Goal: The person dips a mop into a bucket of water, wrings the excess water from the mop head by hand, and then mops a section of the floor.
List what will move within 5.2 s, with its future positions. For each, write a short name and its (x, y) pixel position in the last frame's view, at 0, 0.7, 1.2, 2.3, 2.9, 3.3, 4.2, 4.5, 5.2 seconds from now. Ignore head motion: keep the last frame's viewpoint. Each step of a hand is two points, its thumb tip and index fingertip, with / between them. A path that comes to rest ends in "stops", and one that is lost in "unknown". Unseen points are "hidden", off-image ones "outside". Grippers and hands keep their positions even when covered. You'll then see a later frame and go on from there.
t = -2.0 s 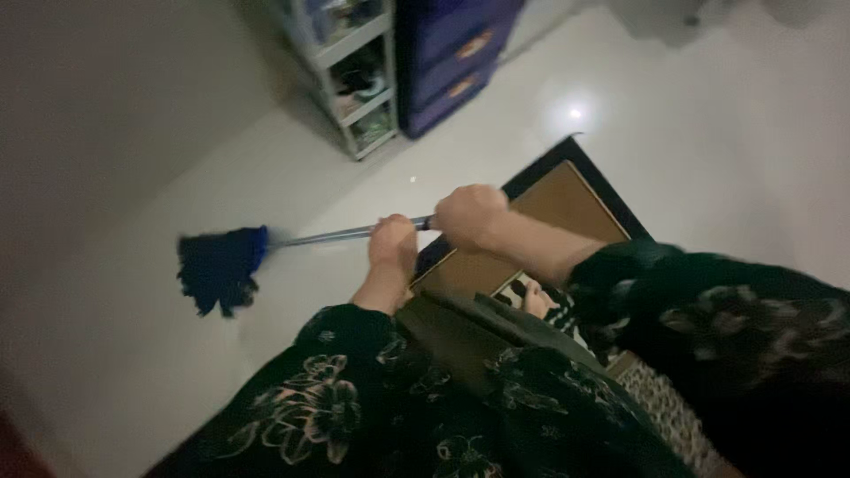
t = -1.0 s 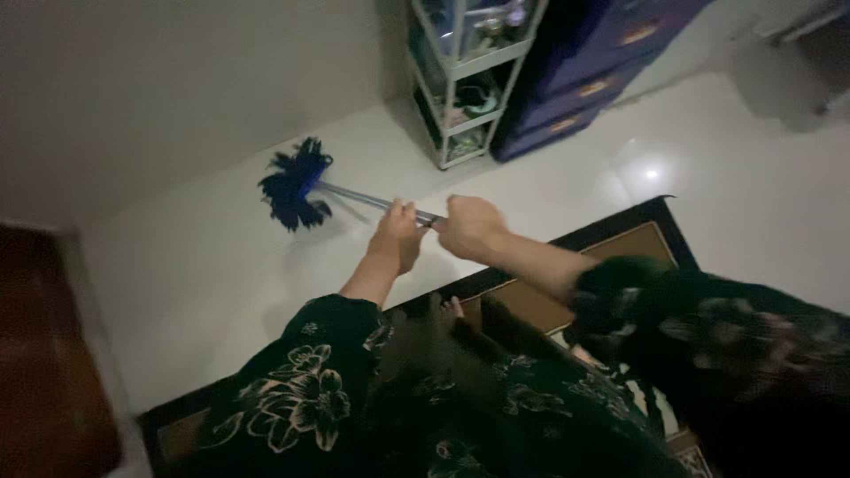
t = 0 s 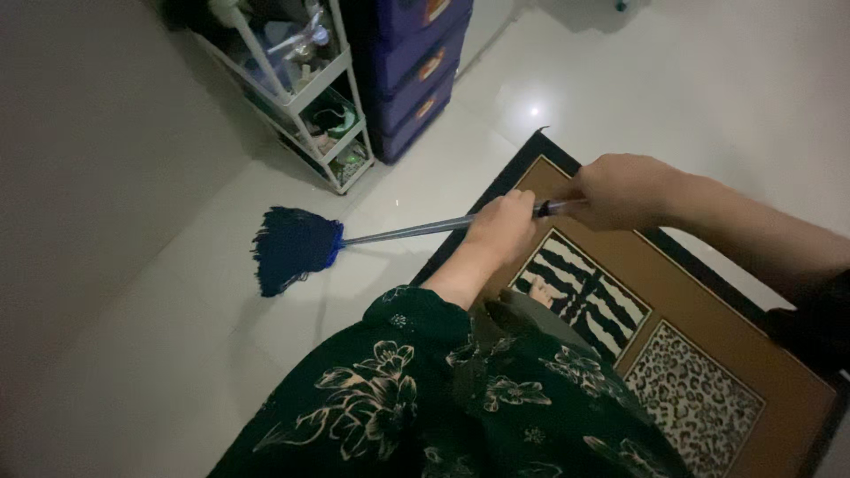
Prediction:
blue string mop with metal handle: (339, 243) (201, 242) (322, 288) (281, 260) (285, 245) (384, 310) (244, 223) (321, 279) (303, 292)
left hand: (531, 218)/(525, 212) (323, 261)/(319, 252) (451, 301)/(448, 293) (386, 328)/(390, 318) (393, 313)/(395, 302) (552, 410)/(543, 396) (332, 309)/(333, 296) (449, 346)/(450, 342) (439, 347)/(435, 336)
right hand: (561, 212)/(567, 213) (339, 272)/(344, 270) (498, 327)/(503, 321) (408, 351)/(423, 354) (416, 340)/(433, 339) (596, 449)/(612, 474) (347, 336)/(349, 337) (491, 390)/(497, 384) (480, 362)/(481, 350)

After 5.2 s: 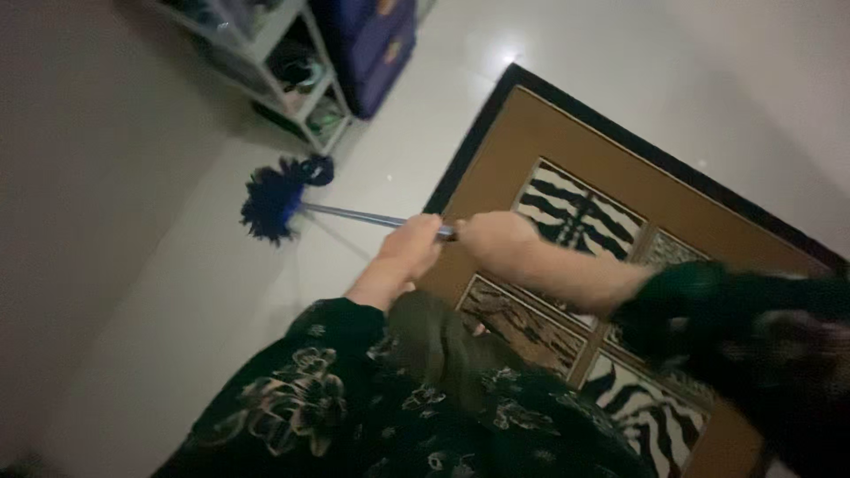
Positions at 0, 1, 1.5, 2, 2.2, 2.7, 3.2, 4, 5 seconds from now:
blue string mop with metal handle: (297, 206) (446, 141) (551, 77) (446, 112) (434, 143) (535, 14) outside (493, 106) outside
left hand: (437, 244)/(432, 236) (559, 156)/(556, 142) (703, 67)/(687, 66) (540, 85)/(532, 82) (518, 122)/(507, 117) outside outside (531, 80)/(523, 88) outside
right hand: (477, 244)/(477, 236) (642, 131)/(632, 128) (786, 30)/(777, 32) (594, 50)/(582, 52) (563, 83)/(550, 82) outside outside (607, 16)/(579, 20) outside

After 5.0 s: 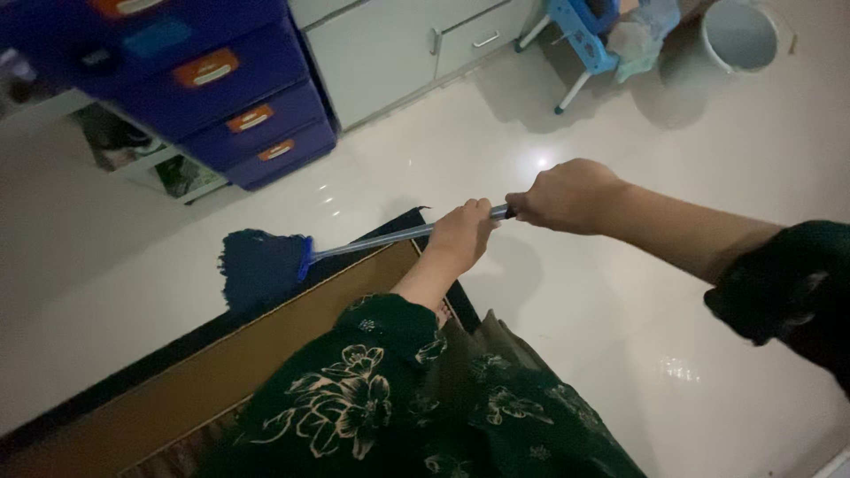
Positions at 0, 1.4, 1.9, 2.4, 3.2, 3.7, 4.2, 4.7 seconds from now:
blue string mop with metal handle: (311, 256) (341, 248) (241, 243) (228, 247) (272, 247) (243, 256) (273, 341) (451, 317)
left hand: (496, 223)/(482, 219) (526, 268)/(521, 260) (392, 273)/(395, 266) (364, 267)/(366, 257) (423, 313)/(425, 304) (357, 338)/(363, 331) (381, 389)/(389, 370) (552, 373)/(555, 370)
right hand: (523, 219)/(523, 206) (586, 282)/(572, 268) (425, 284)/(444, 286) (404, 293)/(417, 289) (452, 347)/(464, 339) (376, 371)/(392, 375) (428, 428)/(429, 412) (617, 430)/(618, 434)

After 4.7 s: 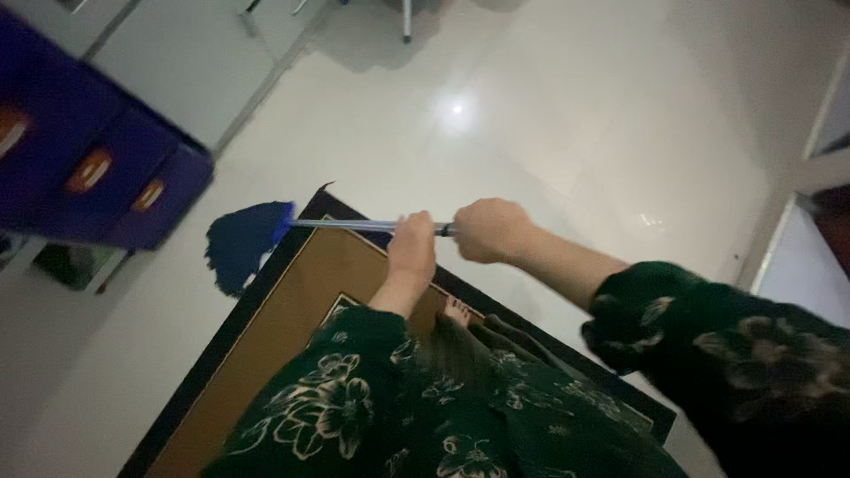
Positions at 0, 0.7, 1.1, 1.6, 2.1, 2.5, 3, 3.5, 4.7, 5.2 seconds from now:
blue string mop with metal handle: (288, 222) (236, 206) (198, 196) (355, 191) (360, 172) (299, 131) (231, 94) (369, 137) (290, 66) (398, 148)
left hand: (424, 232)/(426, 229) (364, 239)/(369, 231) (317, 251)/(318, 240) (471, 241)/(474, 230) (487, 208)/(483, 200) (445, 167)/(440, 160) (340, 160)/(341, 157) (489, 212)/(490, 210) (361, 167)/(364, 165) (496, 256)/(494, 257)
right hand: (474, 240)/(484, 245) (395, 249)/(402, 249) (345, 289)/(350, 263) (521, 246)/(529, 248) (521, 204)/(528, 212) (471, 154)/(481, 158) (365, 161)/(367, 164) (528, 220)/(537, 227) (383, 179)/(387, 177) (545, 279)/(546, 280)

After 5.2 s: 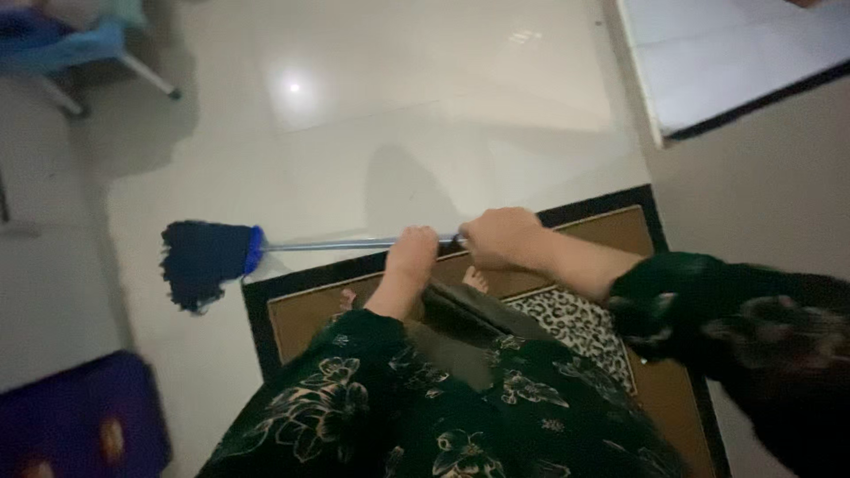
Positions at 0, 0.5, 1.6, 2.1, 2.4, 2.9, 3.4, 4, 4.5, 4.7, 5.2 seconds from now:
blue string mop with metal handle: (259, 248) (297, 250) (225, 295) (397, 326) (341, 289) (304, 247) (458, 343) (441, 247) (469, 294) (486, 323) (448, 230)
left hand: (426, 241)/(425, 242) (480, 246)/(472, 239) (393, 322)/(391, 314) (552, 427)/(550, 417) (462, 379)/(463, 366) (378, 347)/(398, 317) outside/(531, 474) (461, 375)/(474, 351) (495, 429)/(513, 414) (514, 474)/(546, 451) (434, 339)/(463, 322)
right hand: (473, 246)/(476, 240) (528, 244)/(520, 233) (419, 356)/(441, 354) outside/(609, 474) (495, 418)/(513, 423) (429, 370)/(433, 371) outside (499, 431)/(495, 431) outside outside (483, 393)/(485, 404)

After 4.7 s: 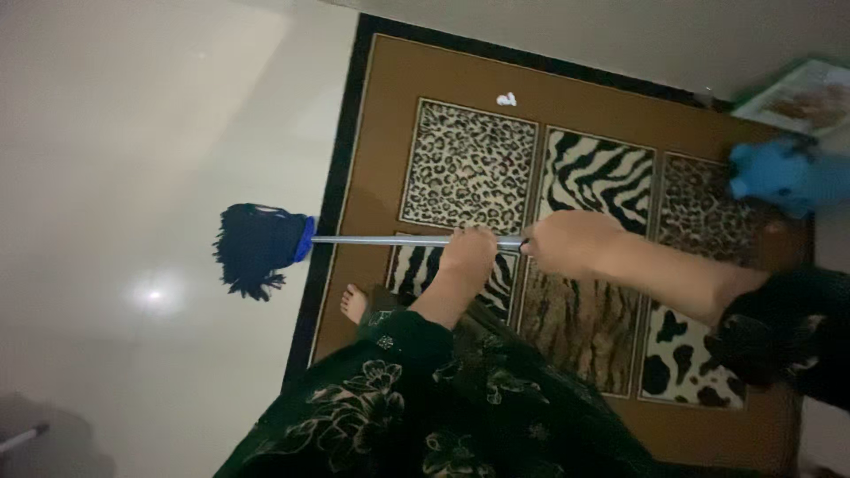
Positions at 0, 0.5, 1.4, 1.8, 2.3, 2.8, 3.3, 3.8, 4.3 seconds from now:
blue string mop with metal handle: (311, 239) (199, 235) (242, 246) (249, 240) (321, 227) (160, 258) (219, 190) (383, 85) (267, 55)
left hand: (476, 272)/(473, 235) (333, 289)/(333, 255) (379, 266)/(376, 255) (382, 275)/(378, 256) (470, 250)/(468, 236) (304, 267)/(301, 259) (369, 215)/(362, 200) (540, 145)/(527, 137) (390, 126)/(387, 116)
right hand: (526, 250)/(547, 260) (359, 274)/(375, 275) (409, 287)/(417, 271) (426, 273)/(433, 274) (529, 253)/(533, 250) (335, 275)/(342, 269) (413, 190)/(431, 192) (607, 97)/(614, 108) (430, 95)/(444, 101)

